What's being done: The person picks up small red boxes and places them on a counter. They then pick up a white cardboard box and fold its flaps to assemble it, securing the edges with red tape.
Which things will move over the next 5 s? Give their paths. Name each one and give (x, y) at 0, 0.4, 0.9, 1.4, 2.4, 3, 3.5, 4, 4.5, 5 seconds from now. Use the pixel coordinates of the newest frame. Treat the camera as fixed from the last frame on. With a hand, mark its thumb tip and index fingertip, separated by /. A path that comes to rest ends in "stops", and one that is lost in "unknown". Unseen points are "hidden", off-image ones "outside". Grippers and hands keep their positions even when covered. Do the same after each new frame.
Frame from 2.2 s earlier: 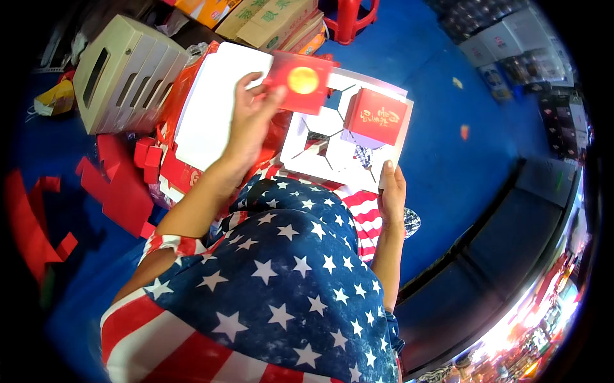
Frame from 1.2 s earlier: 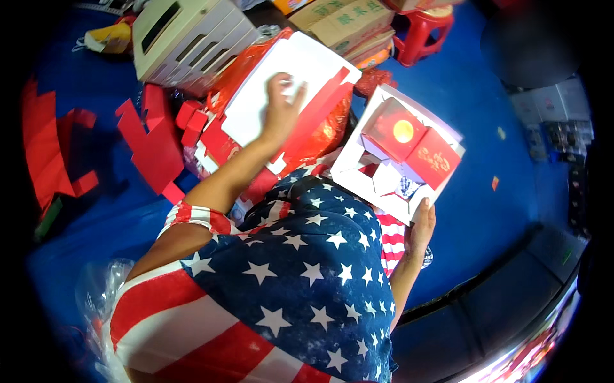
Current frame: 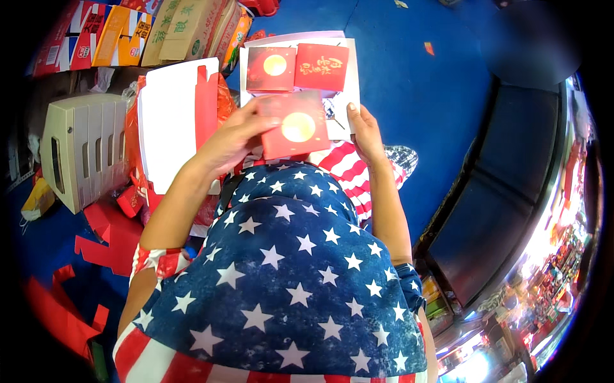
white cardboard insert tray: (299, 92) (303, 91) (309, 95) (313, 94) (334, 104) (332, 102) (331, 103) (386, 110) (502, 147) (559, 168)
small red box with gold lettering: (321, 66) (318, 68) (333, 67) (336, 67) (357, 87) (350, 83) (355, 83) (409, 106) (511, 151) (563, 174)
small red box with yellow moon: (272, 69) (269, 69) (287, 70) (287, 70) (313, 75) (308, 70) (311, 67) (380, 80) (507, 116) (565, 143)
small red box with yellow moon: (294, 125) (322, 118) (331, 111) (333, 113) (345, 129) (346, 125) (346, 128) (392, 139) (498, 174) (555, 189)
small red box with gold lettering: (130, 201) (130, 201) (130, 201) (127, 194) (309, 123) (306, 113) (307, 115) (373, 120) (510, 149) (565, 165)
left hand: (279, 117)/(283, 102) (311, 118)/(300, 97) (129, 150)/(126, 148) (133, 190)/(113, 190) (300, 117)/(285, 91) (299, 102)/(280, 82) (302, 69)/(299, 69) (380, 80)/(368, 64) (509, 115)/(493, 98) (568, 140)/(555, 127)
right hand: (351, 104)/(338, 106) (352, 106)/(341, 106) (360, 108)/(349, 105) (365, 106)/(355, 107) (379, 130)/(367, 126) (370, 125)/(359, 123) (372, 128)/(359, 124) (411, 145)/(404, 136) (508, 192)/(496, 177) (561, 203)/(551, 194)

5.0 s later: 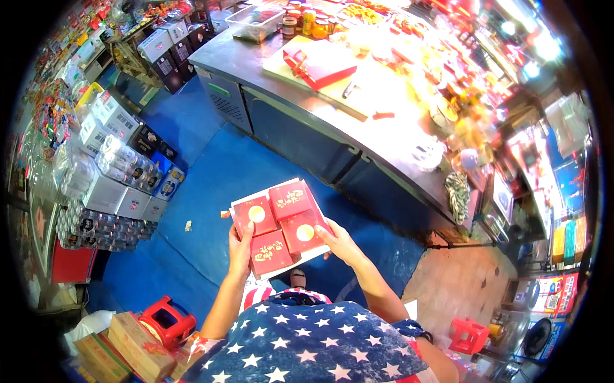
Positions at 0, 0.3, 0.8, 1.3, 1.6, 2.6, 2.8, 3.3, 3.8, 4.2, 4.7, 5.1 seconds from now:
white cardboard insert tray: (281, 228) (247, 174) (235, 106) (236, 81) (243, 68) (243, 67) (243, 66) (243, 79) (247, 74) (248, 70) (247, 65) (245, 62)
small red box with gold lettering: (291, 199) (259, 146) (250, 89) (252, 75) (261, 66) (259, 67) (258, 65) (257, 73) (263, 69) (264, 66) (262, 61) (261, 58)
small red box with yellow moon: (254, 215) (225, 159) (220, 91) (227, 69) (239, 56) (238, 56) (237, 54) (237, 64) (243, 60) (243, 58) (242, 52) (241, 50)
small red box with yellow moon: (303, 232) (266, 171) (250, 102) (245, 83) (248, 71) (247, 72) (246, 69) (246, 81) (252, 76) (252, 72) (251, 66) (250, 65)
small red box with gold lettering: (270, 253) (235, 191) (221, 113) (221, 84) (228, 68) (228, 67) (227, 65) (226, 76) (232, 74) (232, 71) (231, 64) (232, 63)
left hand: (249, 223)/(246, 219) (216, 163)/(216, 164) (212, 87)/(211, 93) (223, 67)/(222, 69) (234, 53)/(234, 53) (230, 67)/(227, 57) (224, 68)/(220, 62) (221, 70)/(219, 69) (222, 64)/(223, 67) (227, 61)/(224, 57) (230, 64)/(228, 51) (228, 73)/(235, 48)
right hand: (316, 227)/(314, 216) (279, 162)/(280, 164) (258, 95)/(266, 108) (252, 74)/(258, 86) (252, 66)/(258, 74) (245, 77)/(253, 63) (250, 71)/(260, 63) (254, 77)/(260, 76) (258, 76)/(264, 75) (257, 72)/(264, 70) (250, 67)/(259, 65) (258, 56)/(266, 46)

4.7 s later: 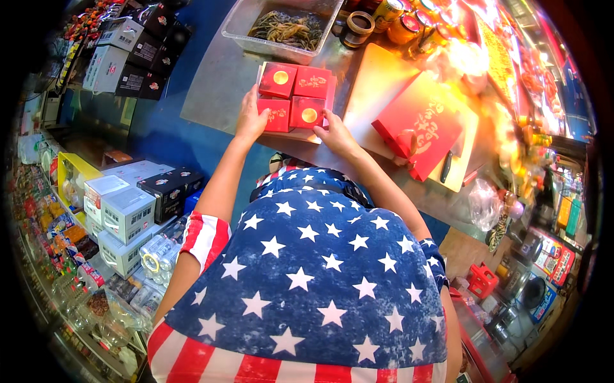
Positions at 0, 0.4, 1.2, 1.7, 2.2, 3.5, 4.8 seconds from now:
white cardboard insert tray: (296, 102) (292, 102) (292, 101) (283, 96) stops
small red box with gold lettering: (313, 82) (311, 81) (311, 84) (298, 79) (298, 79) (298, 79) hidden
large red gift box with ribbon: (420, 124) (420, 124) (420, 124) (420, 124) (413, 119) (397, 129) (410, 128)
left hand: (268, 109)/(253, 83) (276, 135)/(269, 84) (267, 133)/(266, 90) (306, 135)/(317, 112) (359, 124)/(358, 96) (372, 132)/(345, 107) (391, 144)/(397, 137)
right hand: (315, 127)/(322, 110) (318, 97)/(325, 71) (329, 108)/(340, 83) (380, 181)/(384, 172) (398, 171)/(424, 162) (413, 170)/(408, 162) (399, 237)/(401, 237)

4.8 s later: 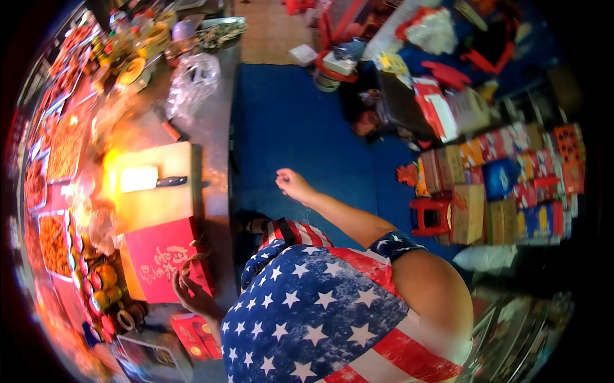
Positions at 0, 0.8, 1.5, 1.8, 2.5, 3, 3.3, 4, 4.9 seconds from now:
white and red cardboard box blank: (439, 115) (439, 115) (439, 115) (439, 115) (439, 115) (439, 115) (439, 115) (439, 115) (417, 105)
left hand: (185, 278)/(177, 272) (258, 190)/(251, 182) (303, 101)/(298, 91) (310, 62)/(309, 55) (348, 47)/(348, 44) (371, 59)/(373, 61) (407, 85)/(410, 87) (419, 111)/(417, 113) (429, 94)/(431, 93)
right hand: (276, 182)/(276, 173) (345, 159)/(343, 153) (362, 140)/(358, 139) (370, 108)/(368, 107) (389, 94)/(388, 95) (383, 155)/(381, 156) (346, 194)/(344, 195) (346, 148)/(344, 149) (414, 138)/(412, 142)

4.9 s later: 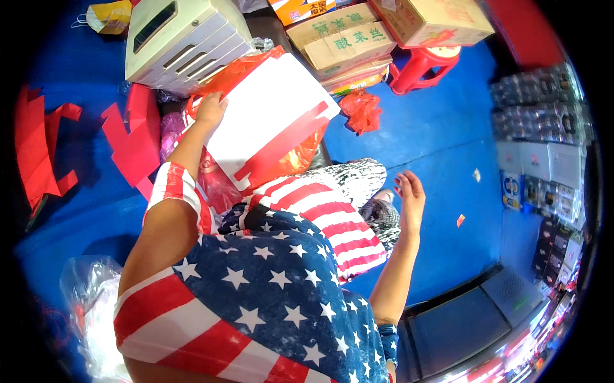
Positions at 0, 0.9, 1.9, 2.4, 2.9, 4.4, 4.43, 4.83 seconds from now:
white and red cardboard box blank: (269, 120) (444, 201) (408, 254) (406, 255) (401, 257) (357, 250) (358, 249) (364, 240)
left hand: (228, 99)/(220, 92) (397, 137)/(394, 131) (392, 195)/(395, 191) (386, 184)/(392, 195) (391, 186)/(399, 190) (306, 220)/(310, 218) (306, 219)/(310, 217) (322, 215)/(340, 201)
right hand: (404, 179)/(403, 173) (441, 227)/(462, 250) (412, 295)/(415, 281) (411, 301)/(412, 283) (409, 296)/(408, 282) (326, 277)/(330, 277) (327, 277)/(332, 276) (339, 263)/(348, 258)

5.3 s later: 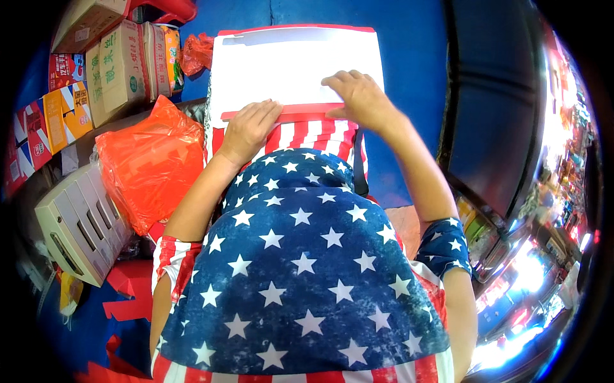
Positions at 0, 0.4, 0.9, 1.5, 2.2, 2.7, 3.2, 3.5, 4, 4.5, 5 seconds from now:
white and red cardboard box blank: (296, 75) (299, 76) (300, 71) (298, 69) (255, 72) (236, 80) (239, 85) (234, 82) (242, 71) (239, 63) (245, 63)
left hand: (272, 122)/(279, 104) (280, 125)/(273, 122) (253, 121)/(252, 121) (252, 119)/(248, 118) (230, 115)/(229, 119) (221, 144)/(230, 132) (218, 154)/(223, 143) (214, 153)/(219, 140) (209, 140)/(207, 135) (209, 113)/(199, 101) (260, 115)/(259, 87)
right hand: (329, 107)/(328, 83) (312, 124)/(311, 120) (329, 119)/(334, 115) (351, 120)/(358, 117) (331, 111)/(312, 92) (309, 108)/(298, 100) (302, 117)/(292, 107) (300, 119)/(293, 117) (306, 103)/(307, 101) (293, 90)/(295, 70) (290, 79)/(290, 62)

